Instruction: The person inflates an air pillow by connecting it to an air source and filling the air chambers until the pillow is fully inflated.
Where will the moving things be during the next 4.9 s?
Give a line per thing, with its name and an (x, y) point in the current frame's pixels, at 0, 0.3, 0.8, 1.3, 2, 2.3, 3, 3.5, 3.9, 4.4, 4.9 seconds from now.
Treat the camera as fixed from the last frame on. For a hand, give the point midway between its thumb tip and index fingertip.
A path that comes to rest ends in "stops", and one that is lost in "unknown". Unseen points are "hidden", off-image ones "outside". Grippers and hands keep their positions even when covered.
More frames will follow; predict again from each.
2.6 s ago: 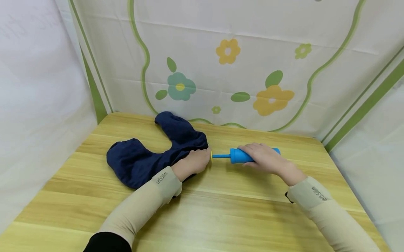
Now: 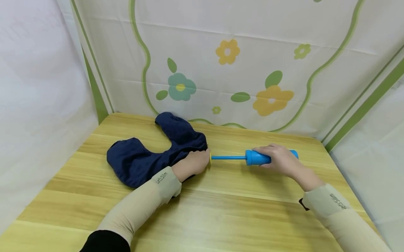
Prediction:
blue hand air pump: (254, 157) (260, 159) (244, 157) (222, 157) (242, 160) (256, 162) (241, 155) (222, 157) (237, 156) (259, 153) (243, 151)
right hand: (258, 159) (263, 161) (246, 158) (225, 159) (243, 162) (258, 164) (242, 157) (223, 160) (239, 157) (263, 156) (245, 153)

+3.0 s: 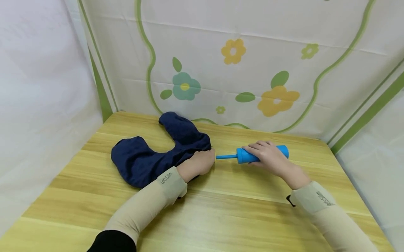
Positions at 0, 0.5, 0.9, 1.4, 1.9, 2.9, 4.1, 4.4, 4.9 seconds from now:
blue hand air pump: (246, 156) (226, 158) (241, 157) (264, 155) (247, 152) (241, 154) (224, 158) (228, 159) (252, 158)
right hand: (247, 158) (227, 161) (243, 158) (267, 157) (250, 153) (242, 156) (225, 160) (228, 161) (253, 159)

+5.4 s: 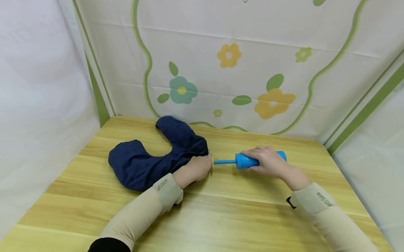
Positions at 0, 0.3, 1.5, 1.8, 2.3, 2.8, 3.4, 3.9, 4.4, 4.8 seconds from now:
blue hand air pump: (244, 161) (229, 162) (258, 158) (260, 157) (234, 160) (223, 161) (249, 157) (244, 156) (221, 161) (227, 161)
right hand: (246, 163) (229, 163) (260, 160) (261, 159) (235, 161) (223, 163) (251, 158) (246, 158) (221, 163) (227, 163)

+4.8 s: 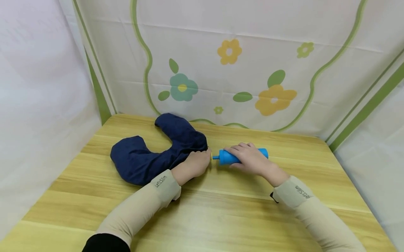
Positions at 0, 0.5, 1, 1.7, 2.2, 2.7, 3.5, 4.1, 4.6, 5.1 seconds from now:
blue hand air pump: (228, 157) (248, 158) (232, 158) (226, 158) (244, 157) (225, 156) (238, 153) (226, 156) (227, 157) (248, 157)
right hand: (227, 159) (248, 159) (231, 160) (225, 159) (246, 158) (226, 157) (237, 154) (225, 157) (227, 158) (250, 159)

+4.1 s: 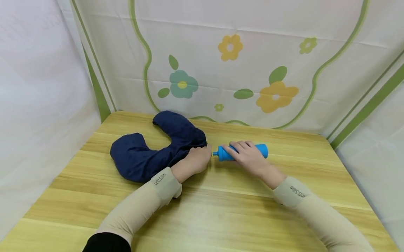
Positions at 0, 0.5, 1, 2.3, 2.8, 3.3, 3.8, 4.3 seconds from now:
blue hand air pump: (226, 154) (227, 155) (249, 155) (233, 155) (233, 157) (220, 154) (240, 154) (254, 158)
right hand: (225, 155) (227, 156) (250, 157) (234, 156) (233, 158) (221, 155) (240, 155) (254, 158)

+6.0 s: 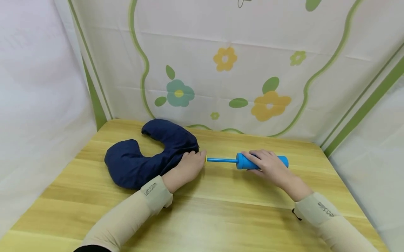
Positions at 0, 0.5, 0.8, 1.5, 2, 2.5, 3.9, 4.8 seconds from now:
blue hand air pump: (245, 162) (221, 160) (218, 160) (248, 160) (229, 160) (217, 160) (236, 158) (229, 158)
right hand: (244, 163) (221, 162) (218, 162) (249, 161) (230, 162) (218, 162) (237, 160) (231, 160)

